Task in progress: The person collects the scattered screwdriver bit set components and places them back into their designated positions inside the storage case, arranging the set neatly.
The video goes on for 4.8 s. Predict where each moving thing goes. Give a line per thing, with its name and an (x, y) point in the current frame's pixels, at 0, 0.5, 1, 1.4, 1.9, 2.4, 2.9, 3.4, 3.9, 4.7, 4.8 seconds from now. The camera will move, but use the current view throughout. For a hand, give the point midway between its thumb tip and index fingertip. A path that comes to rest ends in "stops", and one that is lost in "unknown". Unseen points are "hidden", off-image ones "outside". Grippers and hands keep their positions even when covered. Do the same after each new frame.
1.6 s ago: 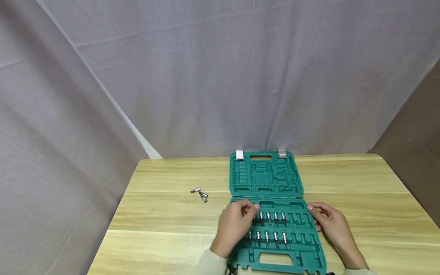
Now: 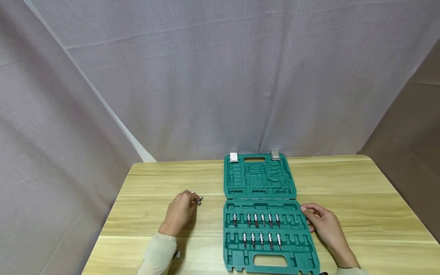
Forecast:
chrome socket bit with dark tip: (199, 202) (197, 204) (199, 205) (201, 205) (203, 204) (211, 205) (223, 203) (236, 204) (247, 208) (261, 210) (262, 210)
left hand: (205, 201) (205, 203) (208, 204) (207, 206) (212, 204) (219, 206) (231, 203) (244, 203) (256, 206) (270, 208) (272, 208)

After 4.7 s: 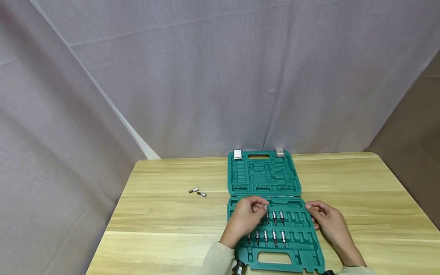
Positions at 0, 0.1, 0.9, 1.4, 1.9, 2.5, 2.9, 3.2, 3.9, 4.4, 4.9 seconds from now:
chrome socket bit with dark tip: (265, 208) (267, 207) (284, 213) (289, 215) stops
left hand: (274, 205) (276, 205) (291, 210) (297, 213) (297, 213) (294, 211) (293, 212) (292, 206) (259, 191) (231, 191) (217, 194)

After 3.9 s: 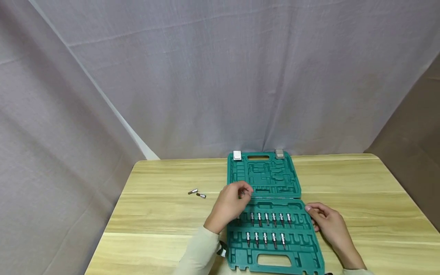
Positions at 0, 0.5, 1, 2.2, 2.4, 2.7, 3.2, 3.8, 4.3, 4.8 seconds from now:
chrome socket bit with dark tip: (201, 196) hidden hidden hidden (199, 200) (199, 200) (202, 201) (211, 201) (222, 205) (231, 207)
left hand: (259, 193) (231, 192) (216, 195) (207, 198) (208, 200) (207, 201) (211, 201) (220, 201) (230, 205) (239, 206)

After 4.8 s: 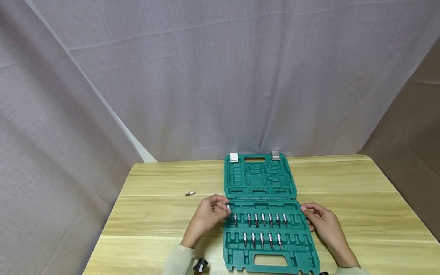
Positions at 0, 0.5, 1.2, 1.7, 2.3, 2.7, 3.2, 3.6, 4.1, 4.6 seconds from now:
chrome socket bit with dark tip: (228, 208) (237, 208) (253, 209) (264, 214) (278, 225) (285, 235) (289, 240) stops
left hand: (236, 207) (245, 207) (263, 209) (273, 214) (286, 224) (293, 231) (298, 235) (297, 234) (295, 233) (294, 232)

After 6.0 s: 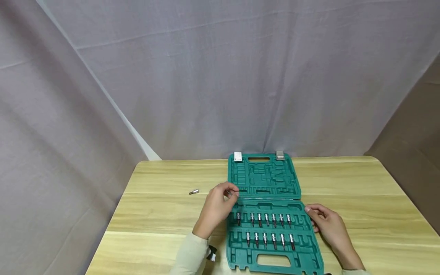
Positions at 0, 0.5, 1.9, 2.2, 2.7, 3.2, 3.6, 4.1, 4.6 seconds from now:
chrome socket bit with dark tip: (195, 192) hidden (197, 190) (199, 190) (205, 187) (219, 192) (231, 199) (250, 209) (264, 211)
left hand: (246, 192) (222, 188) (206, 191) (208, 190) (214, 185) (227, 189) (239, 195) (259, 206) (272, 208)

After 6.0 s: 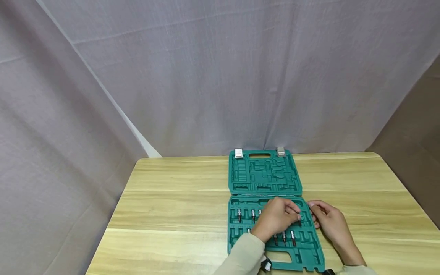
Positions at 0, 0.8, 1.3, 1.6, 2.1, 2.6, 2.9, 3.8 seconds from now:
left hand: (307, 214) (313, 214) (312, 214) (315, 214) (313, 214) (309, 212) (309, 213) (299, 198)

